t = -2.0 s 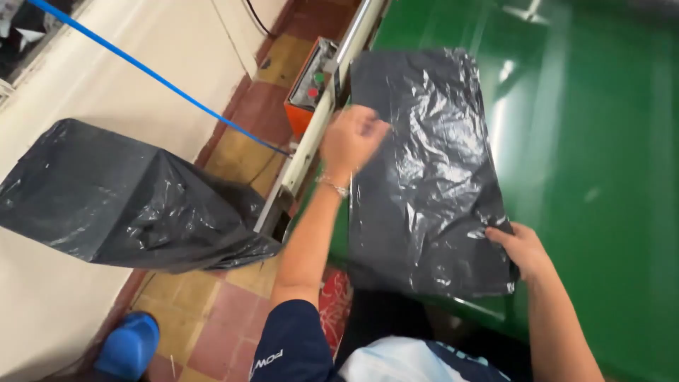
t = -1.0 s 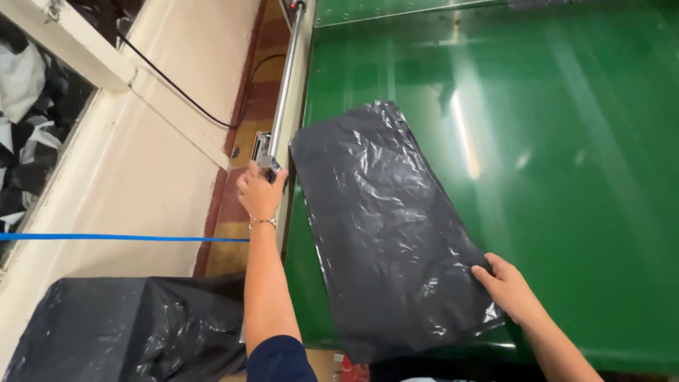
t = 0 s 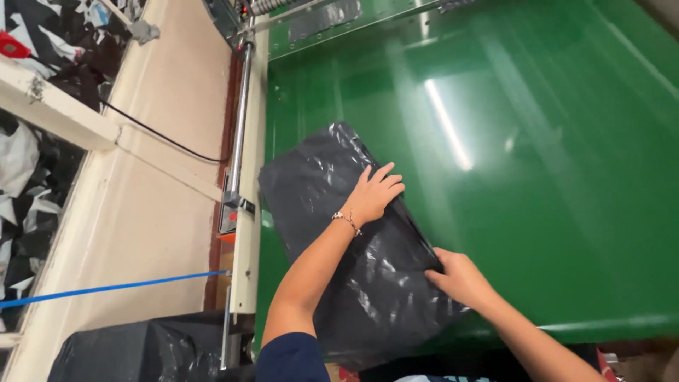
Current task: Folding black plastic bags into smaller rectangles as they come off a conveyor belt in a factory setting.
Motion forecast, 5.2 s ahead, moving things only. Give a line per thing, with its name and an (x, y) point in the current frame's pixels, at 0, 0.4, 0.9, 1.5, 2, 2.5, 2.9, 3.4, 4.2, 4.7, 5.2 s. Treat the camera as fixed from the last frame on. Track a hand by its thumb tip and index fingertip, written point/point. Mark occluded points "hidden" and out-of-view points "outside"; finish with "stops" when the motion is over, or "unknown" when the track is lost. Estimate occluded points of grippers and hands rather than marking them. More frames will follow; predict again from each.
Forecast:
black plastic bag stack: (355, 249) (467, 275) (486, 299) (487, 341) (479, 317) (476, 311) (476, 340) (465, 341) (400, 336) (454, 267) (394, 225)
left hand: (381, 198)/(401, 187) (403, 195)/(406, 193) (400, 258)/(396, 258) (381, 336)/(384, 328) (383, 322)/(384, 315) (383, 319)/(384, 314) (366, 338)/(371, 329) (316, 334)/(324, 326) (236, 230)/(265, 241) unknown
right hand: (426, 275)/(424, 257) (590, 265)/(582, 255) (615, 267)/(605, 250) (593, 293)/(581, 279) (575, 284)/(572, 276) (575, 284)/(570, 275) (608, 300)/(588, 277) (620, 320)/(596, 295) outside outside (375, 350)/(395, 347)

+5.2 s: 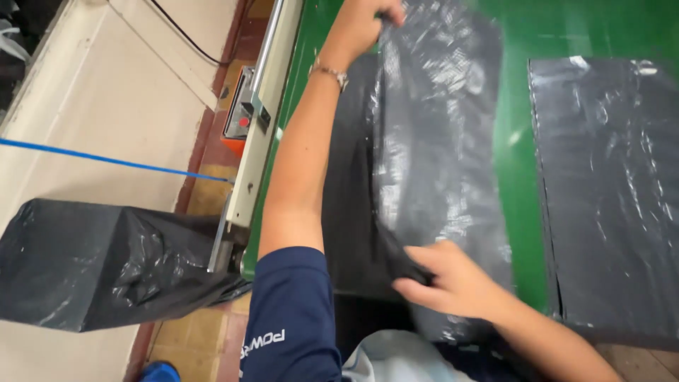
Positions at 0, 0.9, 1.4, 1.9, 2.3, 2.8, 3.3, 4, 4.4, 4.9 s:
black plastic bag stack: (440, 170) (367, 165) (370, 185) (374, 171) (388, 172) (421, 211) (425, 180) (420, 172) (426, 200) (429, 200)
left hand: (366, 31)/(391, 33) (361, 130)/(359, 114) (387, 210)/(383, 173) (368, 302)/(372, 243) (318, 254)/(327, 246) (331, 243)/(356, 233) (366, 130)/(359, 130) (434, 186)/(426, 171) (343, 162)/(378, 169) (393, 196)/(367, 167)
right hand: (397, 283)/(416, 285) (345, 260)/(338, 244) (439, 224)/(438, 229) (414, 250)/(435, 215) (442, 249)/(443, 222) (507, 274)/(494, 252) (487, 141)/(485, 139) (436, 127)/(442, 112) (469, 173)/(466, 160) (448, 223)/(445, 198)

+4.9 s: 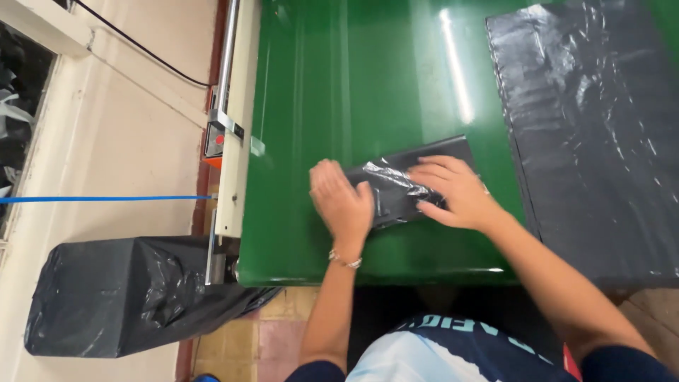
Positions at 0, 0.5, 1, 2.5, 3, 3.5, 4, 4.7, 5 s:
black plastic bag stack: (398, 186) (393, 186) (427, 197) (406, 188) stops
black plastic bag stack: (589, 138) (589, 138) (589, 138) (626, 159) (626, 160) (615, 189) (560, 175) (543, 170) (577, 185)
left hand: (367, 187)/(335, 164) (370, 226)/(346, 186) (389, 226)/(388, 231) (534, 290)/(573, 256) (578, 270)/(589, 239) (514, 178)/(533, 174) (492, 143)/(482, 145) (472, 149)/(462, 132) (492, 137)/(466, 103)
right hand: (417, 206)/(411, 181) (436, 176)/(447, 140) (403, 252)/(390, 236) outside outside outside (608, 136)/(629, 123) (584, 124)/(599, 114) (654, 129)/(650, 112)

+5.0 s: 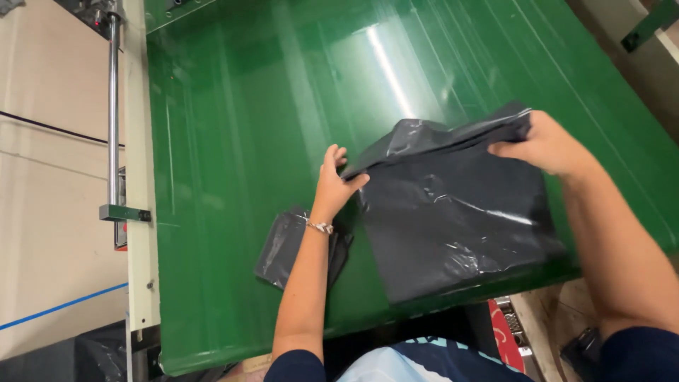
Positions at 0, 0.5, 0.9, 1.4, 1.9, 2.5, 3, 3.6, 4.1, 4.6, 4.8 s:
black plastic bag stack: (451, 207) (465, 164) (501, 194) (476, 226) (445, 184) (446, 180) (459, 186) (452, 191) (495, 194) (503, 192) (487, 203)
left hand: (367, 178)/(340, 148) (379, 156)/(382, 143) (356, 166)/(365, 164) (352, 166)/(356, 163) (354, 130)/(365, 127) (369, 132)/(374, 121) (404, 230)/(412, 241) (426, 239)/(415, 225) (464, 166)/(467, 182) (485, 166)/(482, 162) (468, 212)/(457, 208)
right hand: (491, 149)/(484, 134) (531, 140)/(532, 127) (590, 156)/(565, 153) (561, 151)/(544, 130) (510, 118)/(494, 100) (491, 116)/(487, 100) (541, 181)/(534, 185) (483, 202)/(488, 164) (508, 219)/(501, 226) (521, 210)/(535, 216) (496, 213)/(510, 193)

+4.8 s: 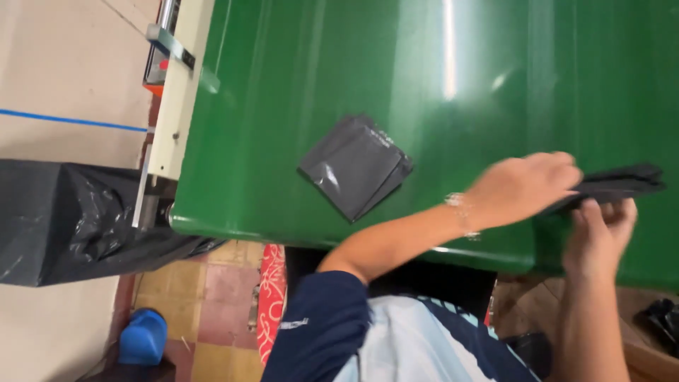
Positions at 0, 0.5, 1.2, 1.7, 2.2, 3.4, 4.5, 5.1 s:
black plastic bag stack: (355, 167) (350, 171) (453, 300) hidden hidden hidden hidden hidden
black plastic bag stack: (605, 186) (366, 164) (459, 289) hidden hidden hidden hidden hidden
black plastic bag stack: hidden hidden outside outside outside (565, 104) (559, 108) (556, 104)
left hand: (567, 190)/(555, 183) (351, 144)/(325, 131) (448, 275)/(468, 243) (427, 250)/(439, 238) (525, 167)/(522, 162) (567, 62)/(550, 41) (535, 149)/(541, 136) (548, 162)/(559, 122)
right hand: (579, 204)/(602, 190) (364, 179)/(380, 165) (470, 292)/(476, 272) unknown

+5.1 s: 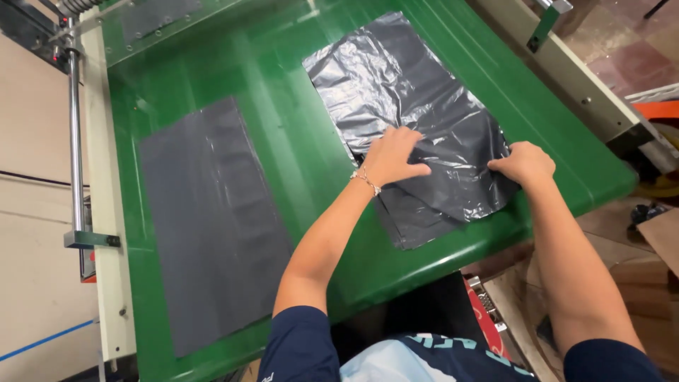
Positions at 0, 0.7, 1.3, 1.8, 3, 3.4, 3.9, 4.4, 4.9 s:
black plastic bag stack: (408, 127) (406, 135) (400, 165) (394, 163) (392, 193) (397, 190) (388, 199) (411, 192) (413, 188)
left hand: (428, 171)/(417, 139) (415, 260)/(396, 214) (363, 269)/(368, 255) (323, 154)/(322, 158) (290, 174)/(343, 172) (343, 187)/(322, 172) (376, 247)/(353, 209) (399, 206)/(395, 213) (380, 190)/(365, 192)
right hand: (487, 165)/(509, 159) (485, 155)/(491, 148) (537, 195)/(515, 180) (431, 127)/(442, 126) (451, 168)/(438, 163) (460, 165)/(440, 171) (418, 181)/(424, 147) (409, 235)/(406, 228) (457, 206)/(456, 200)

